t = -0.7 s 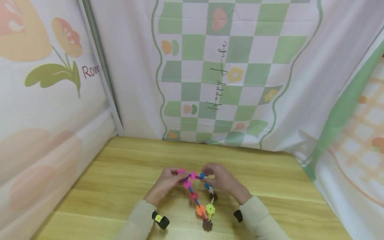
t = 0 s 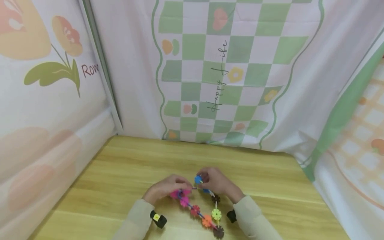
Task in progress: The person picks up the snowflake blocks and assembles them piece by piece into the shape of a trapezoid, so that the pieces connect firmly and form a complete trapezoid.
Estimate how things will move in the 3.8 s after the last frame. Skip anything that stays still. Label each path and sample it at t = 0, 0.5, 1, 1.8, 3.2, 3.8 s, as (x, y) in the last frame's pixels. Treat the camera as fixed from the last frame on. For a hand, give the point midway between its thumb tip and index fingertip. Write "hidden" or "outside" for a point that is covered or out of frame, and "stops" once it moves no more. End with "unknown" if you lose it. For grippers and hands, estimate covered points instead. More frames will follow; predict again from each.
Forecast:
multicolored snowflake block assembly: (200, 205) (205, 199) (204, 197) (203, 195) (202, 192) (203, 189)
left hand: (200, 187) (205, 186) (203, 180) (205, 178) (202, 176) (199, 171)
right hand: (205, 181) (208, 177) (208, 176) (209, 175) (227, 173) (227, 193)

